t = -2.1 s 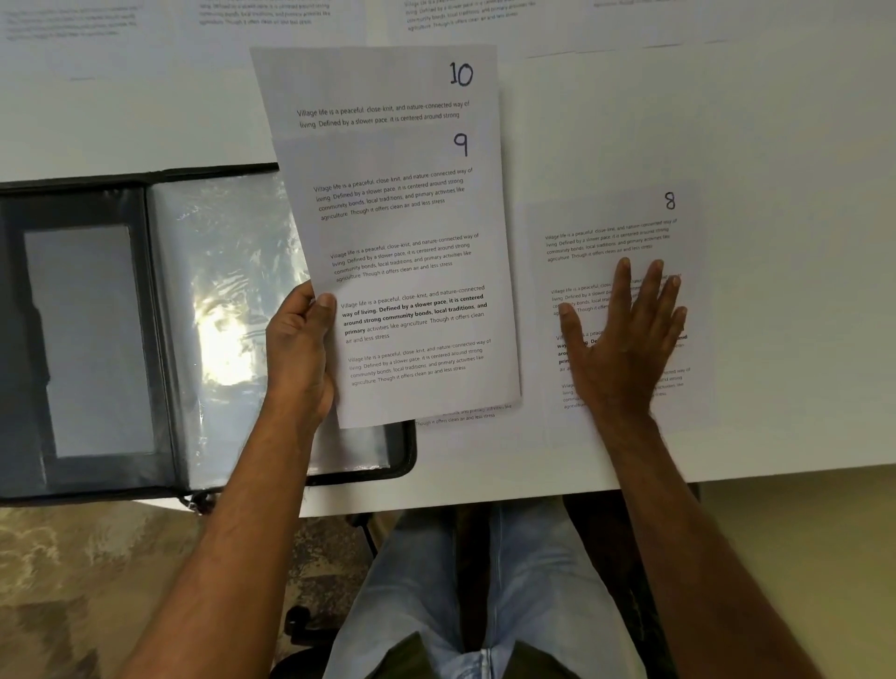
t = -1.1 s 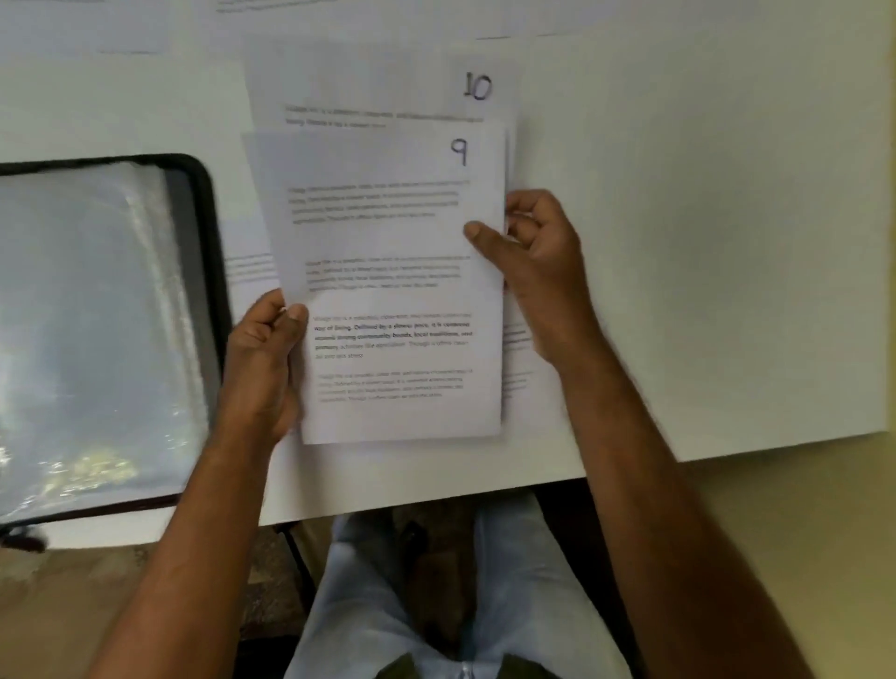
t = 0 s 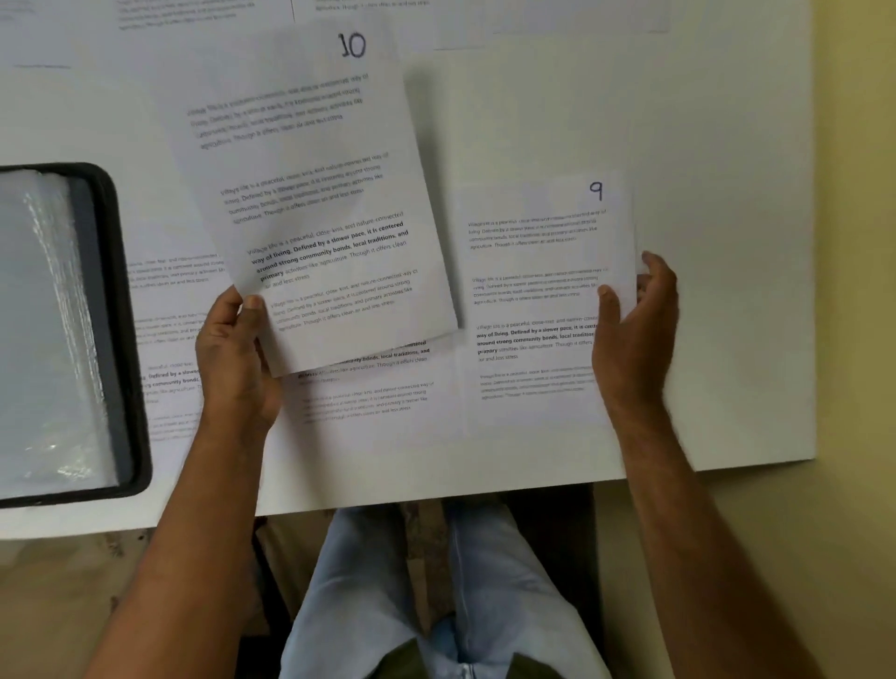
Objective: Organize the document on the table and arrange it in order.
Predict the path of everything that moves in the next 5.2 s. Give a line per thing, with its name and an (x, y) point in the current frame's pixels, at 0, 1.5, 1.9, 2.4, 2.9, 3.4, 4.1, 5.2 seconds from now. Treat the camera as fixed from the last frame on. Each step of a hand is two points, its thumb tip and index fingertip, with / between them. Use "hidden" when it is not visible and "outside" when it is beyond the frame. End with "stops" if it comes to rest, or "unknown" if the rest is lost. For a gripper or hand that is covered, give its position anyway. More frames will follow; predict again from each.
paper sheet numbered 10: (311, 200) (488, 235) (624, 274) (671, 294) (690, 296) (701, 308) stops
left hand: (254, 302)/(257, 283) (405, 316)/(415, 296) (524, 313)/(530, 287) (515, 323)/(476, 256) (511, 326)/(475, 257) (512, 324)/(477, 257) (488, 331)/(451, 262) outside
right hand: (605, 287)/(647, 259) (584, 292)/(596, 270) (705, 320)/(731, 294) (735, 313)/(787, 286) (628, 314)/(691, 275) (634, 320)/(697, 279) (604, 321)/(662, 281) (121, 358)/(176, 291)

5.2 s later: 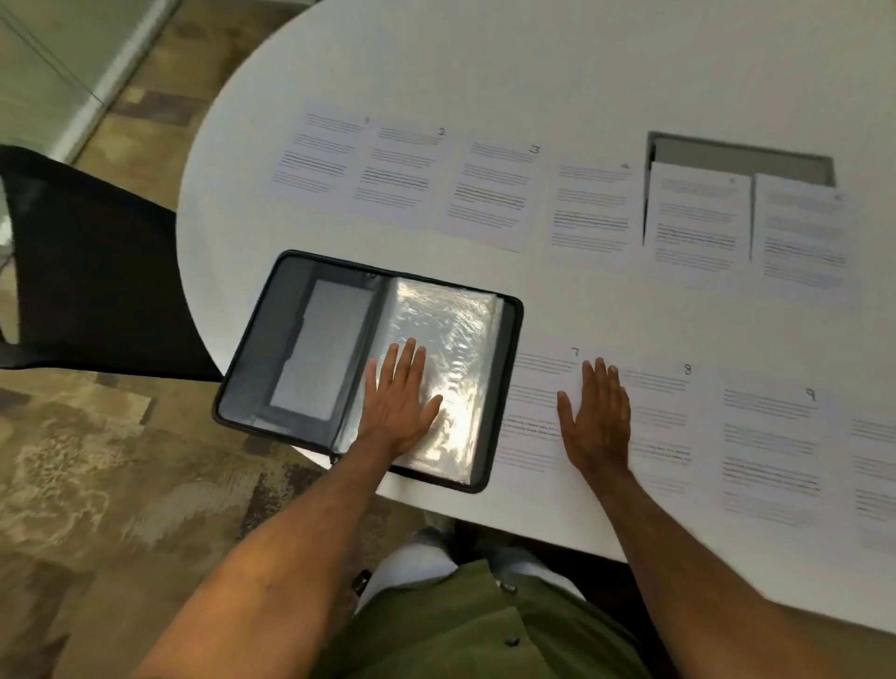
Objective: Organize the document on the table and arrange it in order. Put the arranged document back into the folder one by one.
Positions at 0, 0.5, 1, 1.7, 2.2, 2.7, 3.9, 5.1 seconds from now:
paper sheet numbered 1: (319, 157) (319, 157) (319, 157) (319, 157) (314, 163) (308, 152) (297, 128) (519, 303)
left hand: (436, 393)/(412, 348) (341, 302)/(313, 269) (276, 217)/(251, 196) (275, 164)/(252, 158) (278, 150)/(264, 160) (263, 117)/(276, 146) (247, 158)/(250, 148) (421, 303)/(418, 276)
right hand: (562, 393)/(586, 367) (452, 303)/(469, 273) (355, 220)/(373, 194) (306, 180)/(335, 156) (308, 183)/(330, 159) (306, 171)/(329, 155) (338, 168)/(359, 159) (525, 302)/(532, 296)

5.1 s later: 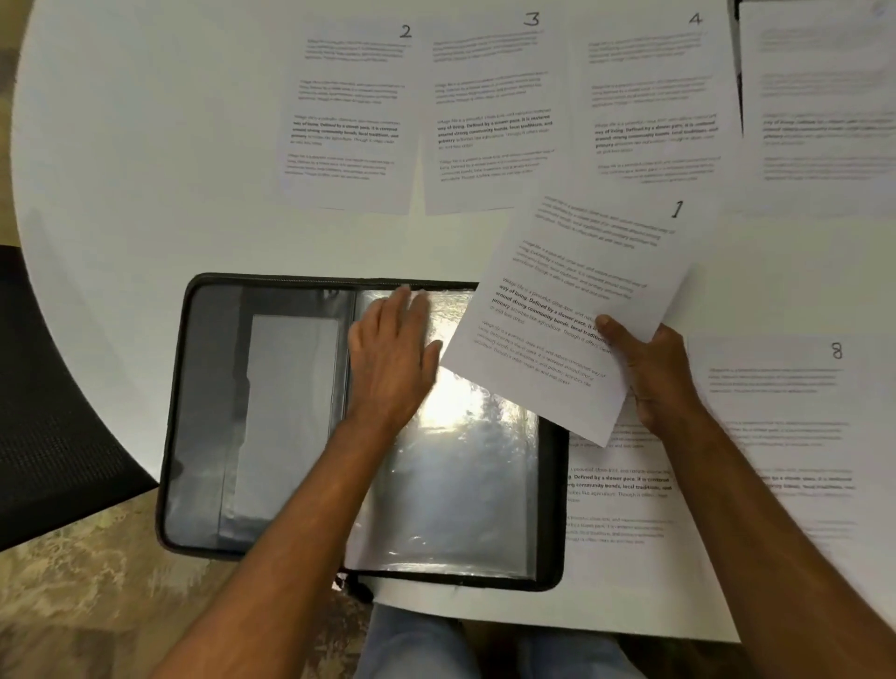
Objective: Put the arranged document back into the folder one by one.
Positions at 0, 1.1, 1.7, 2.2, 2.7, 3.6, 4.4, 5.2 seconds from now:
paper sheet numbered 1: (574, 301) (604, 268) (629, 232) (627, 188) (563, 176) (499, 210) (485, 203) (463, 224)
left hand: (431, 340)/(419, 298) (431, 337)/(431, 334) (442, 329)/(442, 321) (457, 304)/(455, 313) (458, 301)/(454, 317) (414, 286)/(415, 303) (386, 256)/(386, 264) (383, 258)/(379, 272)
right hand: (599, 318)/(607, 302) (593, 312)/(608, 306) (614, 279)/(613, 274) (591, 246)/(610, 240) (538, 241)/(549, 229) (512, 252)/(510, 235) (513, 245)/(508, 225) (499, 255)/(489, 236)

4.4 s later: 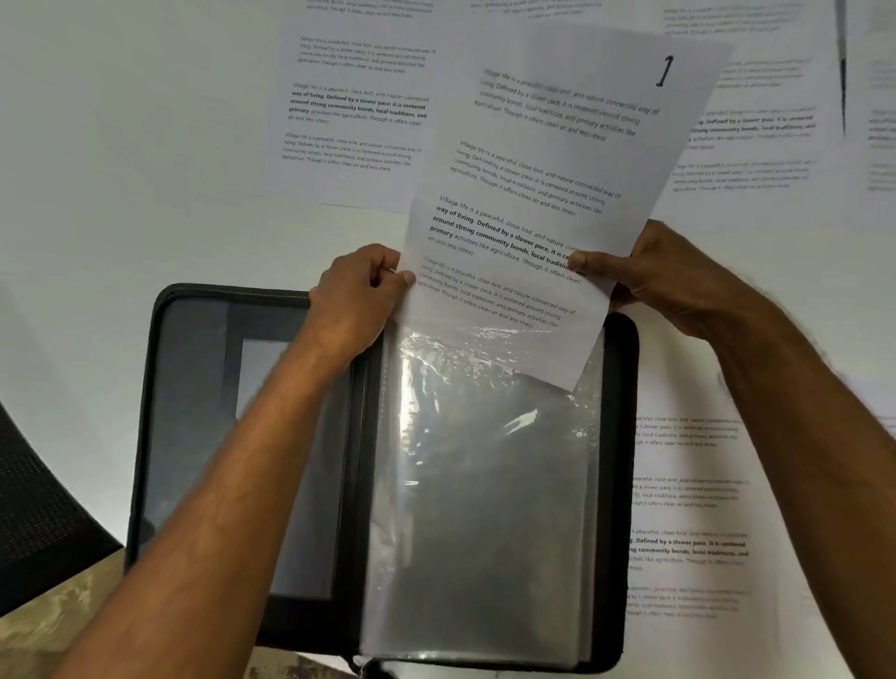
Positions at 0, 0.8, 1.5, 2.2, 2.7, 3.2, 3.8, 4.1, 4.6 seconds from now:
paper sheet numbered 1: (543, 203) (510, 227) (493, 289) (490, 329) (485, 365) (484, 398) (476, 436) (473, 460) (447, 498)
clear plastic sleeve: (483, 490) (483, 490) (483, 490) (483, 490) (483, 490) (483, 490) (483, 490) (474, 482) (453, 492)
left hand: (413, 267)/(408, 273) (405, 267)/(399, 284) (407, 267)/(385, 292) (409, 279)/(378, 293) (410, 275)/(381, 297) (412, 287)/(378, 303) (414, 298)/(403, 304) (416, 317)/(411, 304) (427, 336)/(422, 319)
right hand: (575, 258)/(565, 231) (557, 269)/(540, 243) (547, 274)/(533, 260) (543, 242)/(537, 226) (535, 251)/(540, 261) (513, 266)/(512, 271) (494, 300)/(496, 299) (491, 325)/(492, 326) (481, 373)/(479, 361)

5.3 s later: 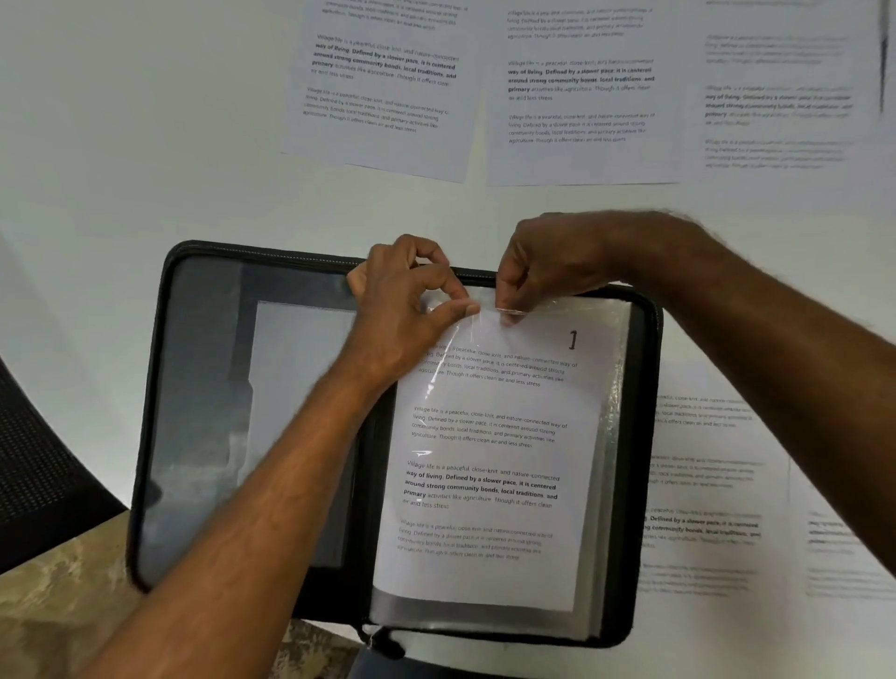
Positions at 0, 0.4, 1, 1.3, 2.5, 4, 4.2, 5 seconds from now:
paper sheet numbered 1: (487, 459) (486, 478) (492, 479) (492, 479) (295, 456) (324, 450) stops
clear plastic sleeve: (487, 462) (485, 467) (492, 460) (495, 461) (280, 450) (309, 425) stops
left hand: (478, 306)/(465, 300) (476, 303)/(461, 302) (471, 297)/(462, 292) (478, 330)/(468, 277) (154, 370)/(218, 388) (316, 359)/(299, 321) (336, 269)/(312, 225) (371, 101)/(300, 55)
right hand: (500, 322)/(506, 321) (502, 341)/(505, 337) (545, 309)/(561, 318) (577, 322)/(597, 281) (241, 499)/(266, 429) (396, 365)/(421, 303) (433, 273)/(465, 211) (422, 8)/outside

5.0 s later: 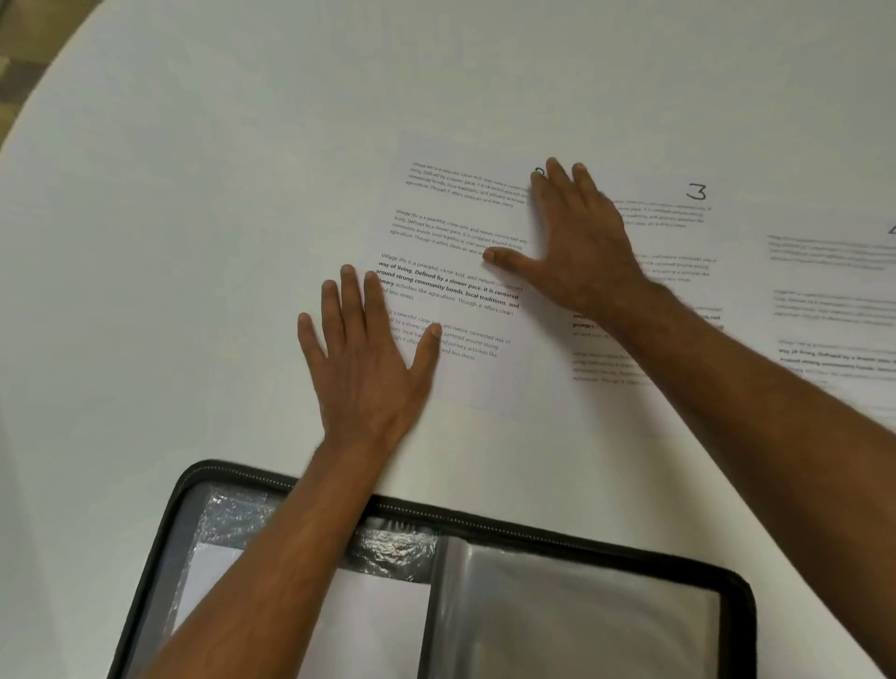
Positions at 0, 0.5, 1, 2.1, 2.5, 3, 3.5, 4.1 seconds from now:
paper sheet numbered 2: (455, 266) (443, 265) (439, 269) (630, 407) (795, 503) (828, 559) (850, 544) (806, 451)
clear plastic sleeve: (581, 623) (581, 623) (581, 623) (581, 623) (581, 623) (581, 623) outside outside
left hand: (428, 326)/(361, 275) (413, 323)/(348, 276) (413, 322)/(348, 276) (457, 484)/(475, 492) (522, 639)/(509, 559) (534, 656)/(537, 580) (536, 610)/(540, 600) (552, 605)/(547, 623)
right hand: (488, 246)/(543, 168) (442, 226)/(487, 155) (488, 226)/(553, 184) (696, 455)/(701, 422) (846, 610)/(837, 568) outside/(882, 635) outside/(852, 629) (802, 553)/(801, 524)

